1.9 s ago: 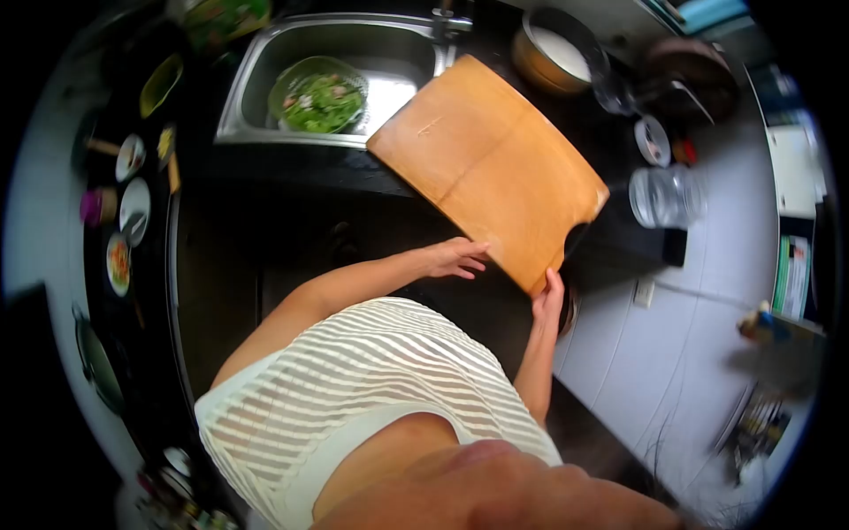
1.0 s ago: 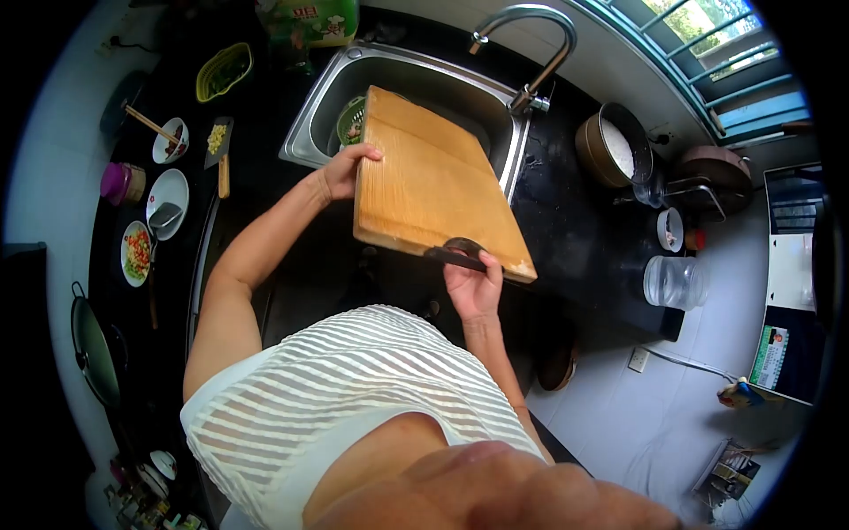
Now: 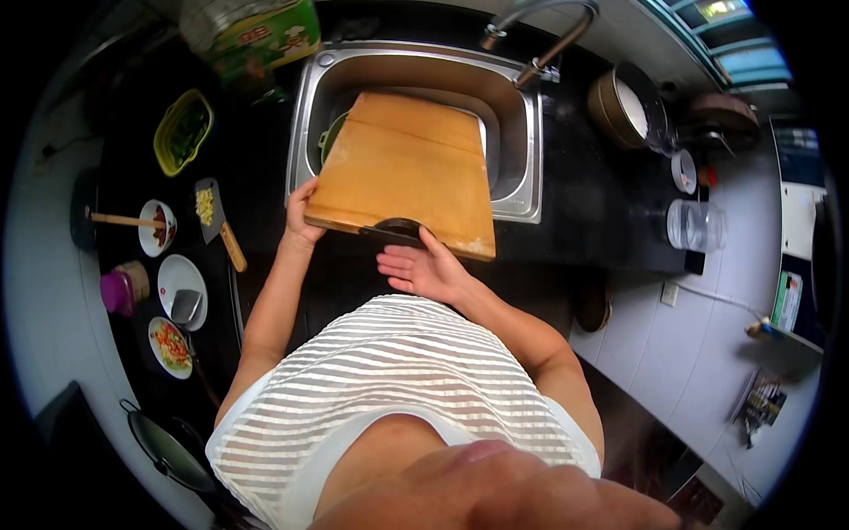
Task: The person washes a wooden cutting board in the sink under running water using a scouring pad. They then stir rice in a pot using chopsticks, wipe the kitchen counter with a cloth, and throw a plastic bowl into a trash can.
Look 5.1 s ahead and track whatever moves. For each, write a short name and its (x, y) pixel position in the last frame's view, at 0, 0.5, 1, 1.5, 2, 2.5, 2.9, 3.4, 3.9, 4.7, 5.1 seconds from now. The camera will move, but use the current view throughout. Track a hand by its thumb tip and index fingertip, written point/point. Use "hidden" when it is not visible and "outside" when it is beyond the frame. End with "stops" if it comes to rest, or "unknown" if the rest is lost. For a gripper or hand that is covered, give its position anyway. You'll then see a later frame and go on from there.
wooden cutting board: (405, 172) (412, 174) (430, 174) (430, 174) (430, 174) (430, 174) (430, 174) (430, 174) (427, 172) (419, 172) (421, 167)
steel wool scouring pad: hidden hidden hidden (367, 30) (431, 86) (460, 100) (463, 111) (455, 128) (432, 117) (402, 104) (421, 168)
left hand: (314, 180)/(335, 174) (338, 199)/(335, 184) (346, 173)/(339, 152) (361, 36)/(364, 27) (419, 91)/(419, 86) (447, 104)/(447, 100) (450, 114)/(450, 111) (442, 132)/(443, 129) (367, 180)/(350, 159) (364, 186)/(347, 165) (354, 198)/(341, 183)
right hand: (423, 228)/(385, 251) (513, 134)/(506, 131) (553, 48)/(543, 57) (555, 55)/(549, 59) (557, 56)/(548, 57) (559, 54)/(549, 55) (557, 55)/(548, 56) (493, 109)/(491, 92) (436, 118)/(435, 112) (408, 107)/(403, 101) (436, 168)/(431, 163)

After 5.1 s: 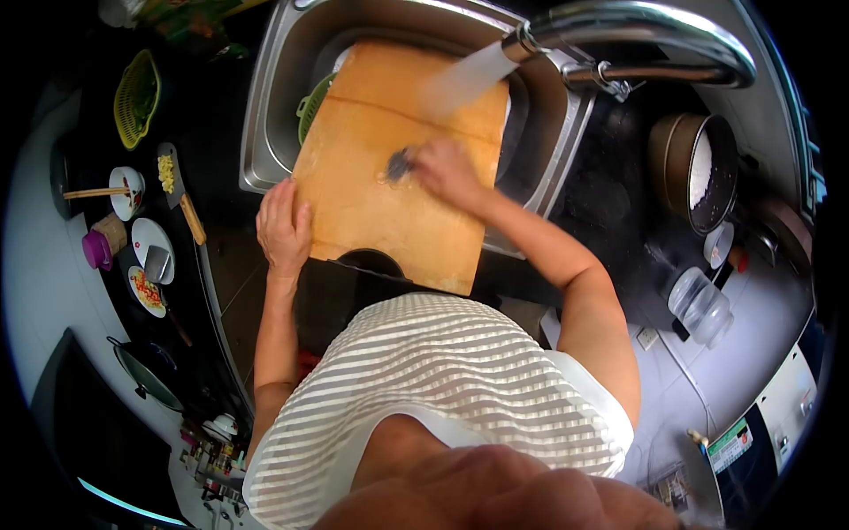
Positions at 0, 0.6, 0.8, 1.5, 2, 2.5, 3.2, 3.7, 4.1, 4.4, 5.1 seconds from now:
steel wool scouring pad: (399, 164) (451, 182) (340, 218) (442, 62) (414, 45) hidden hidden (426, 164) (432, 204) (357, 130) (423, 138)
curved chrome faucet spout: (663, 26) (663, 26) (663, 26) (663, 26) (663, 26) (663, 26) (663, 26) (696, 37) (727, 66) (729, 79) (690, 36)
left hand: (305, 203)/(292, 182) (307, 204)/(298, 189) (304, 203)/(293, 185) (309, 205)/(295, 186) (312, 207)/(299, 187) (314, 209)/(302, 189) (293, 194)/(284, 165) (553, 69)/(547, 47) (542, 79)/(525, 55) (537, 84)/(521, 57) (514, 54)/(507, 31)
right hand: (418, 168)/(414, 160) (465, 193)/(465, 177) (355, 218)/(341, 205) (431, 75)/(424, 70) (425, 55)/(421, 50) (362, 61)/(355, 56) (473, 82)/(478, 74) (439, 174)/(441, 154) (445, 214)/(443, 193) (366, 134)/(361, 128) (432, 145)/(429, 131)

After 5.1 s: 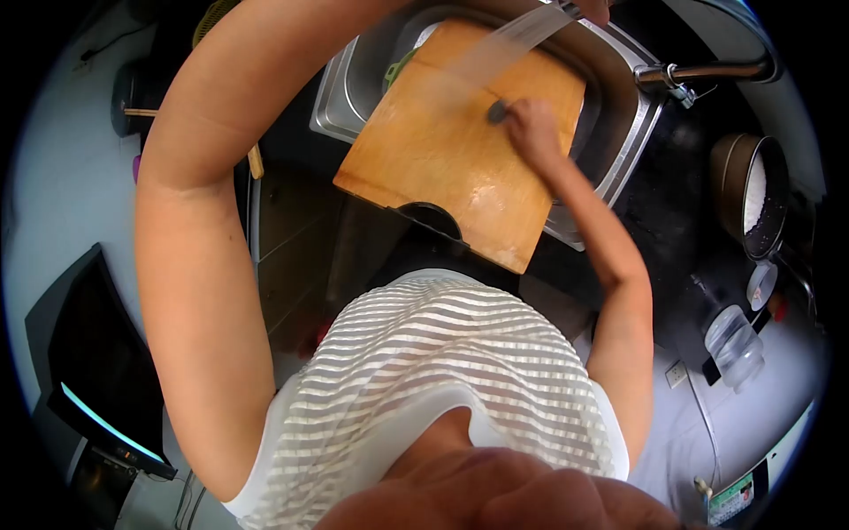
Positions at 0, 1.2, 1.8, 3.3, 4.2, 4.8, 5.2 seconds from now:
steel wool scouring pad: (499, 113) (480, 79) (456, 106) (539, 100) (522, 64) (470, 64) (429, 67)
curved chrome faucet spout: (736, 23) outside outside hidden (724, 12) outside outside
left hand: (596, 13)/outside (601, 9)/outside (597, 15)/(597, 1) (608, 21)/(600, 10) (604, 17)/(621, 0) outside outside
right hand: (506, 120)/(506, 106) (485, 83)/(491, 76) (462, 109)/(463, 100) (540, 107)/(539, 100) (528, 72)/(529, 71) (497, 24)/(497, 18) (438, 71)/(439, 62)

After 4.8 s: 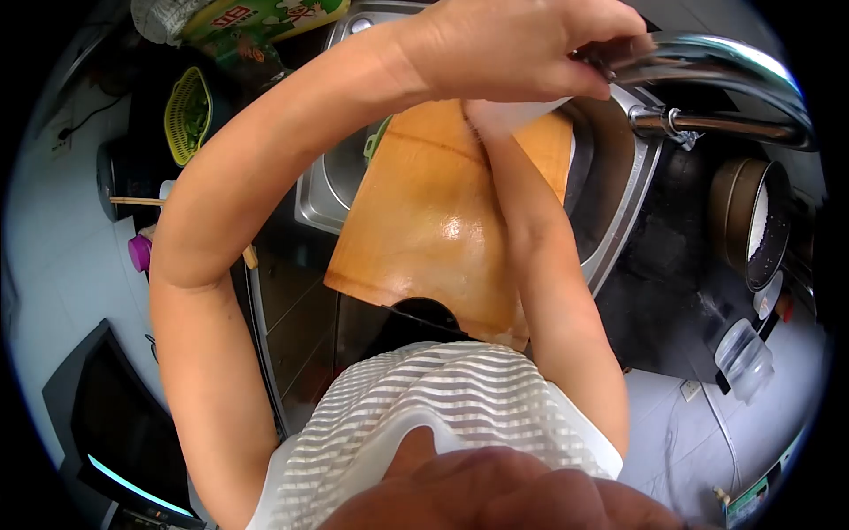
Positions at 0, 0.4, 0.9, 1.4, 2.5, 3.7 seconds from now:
steel wool scouring pad: (451, 126) (408, 139) hidden hidden (531, 160) (425, 222)
curved chrome faucet spout: (730, 61) (682, 46) (685, 54) (795, 130) (731, 61) (700, 61)
left hand: (607, 88)/(632, 60) (593, 58)/(606, 50) (589, 62)/(609, 49) (614, 111)/(616, 81) (602, 82)/(605, 62) (603, 93)/(610, 82)
right hand: (474, 73)/(474, 65) (418, 142)/(417, 130) (495, 103)/(501, 106) (551, 123)/(559, 123) (539, 167)/(536, 156) (444, 217)/(434, 203)

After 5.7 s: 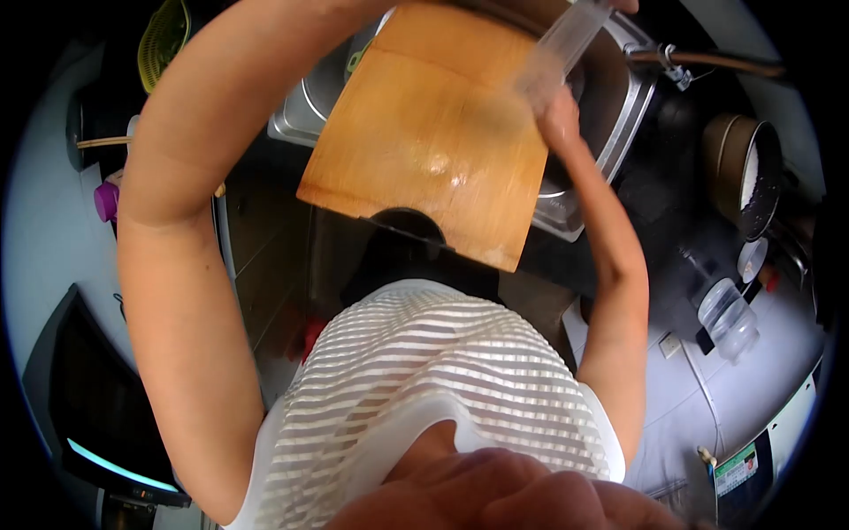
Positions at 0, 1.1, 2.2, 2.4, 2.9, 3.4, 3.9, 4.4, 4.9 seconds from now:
steel wool scouring pad: hidden hidden hidden hidden (566, 56) (564, 86) (461, 46) hidden hidden
right hand: (528, 109)/(519, 94) (513, 43)/(514, 43) outside (546, 34)/(543, 33) (584, 58)/(582, 47) (579, 73)/(570, 69) (451, 43)/(446, 35) (546, 53)/(547, 51) (467, 20)/(464, 12)

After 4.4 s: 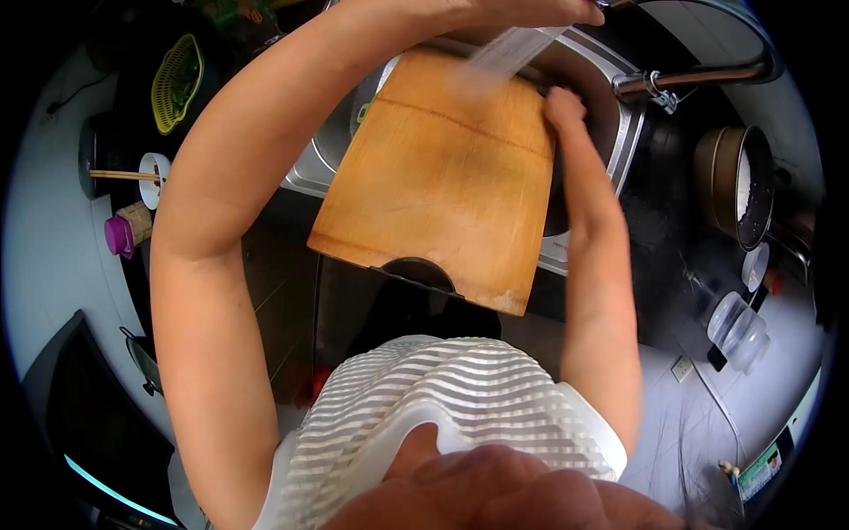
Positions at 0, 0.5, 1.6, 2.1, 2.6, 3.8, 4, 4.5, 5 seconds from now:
steel wool scouring pad: hidden hidden (441, 140) (443, 169) (444, 202) (525, 108) (524, 132) (667, 120) (549, 171)
curved chrome faucet spout: hidden outside hidden (725, 42) (687, 37) outside outside (765, 74) hidden
chrome faucet handle: (666, 99) (666, 99) (666, 99) (666, 99) (666, 99) (666, 99) (666, 99) (672, 101) (705, 165)
right hand: (540, 95)/(541, 93) (464, 68)/(461, 60) (467, 139)/(460, 127) unknown

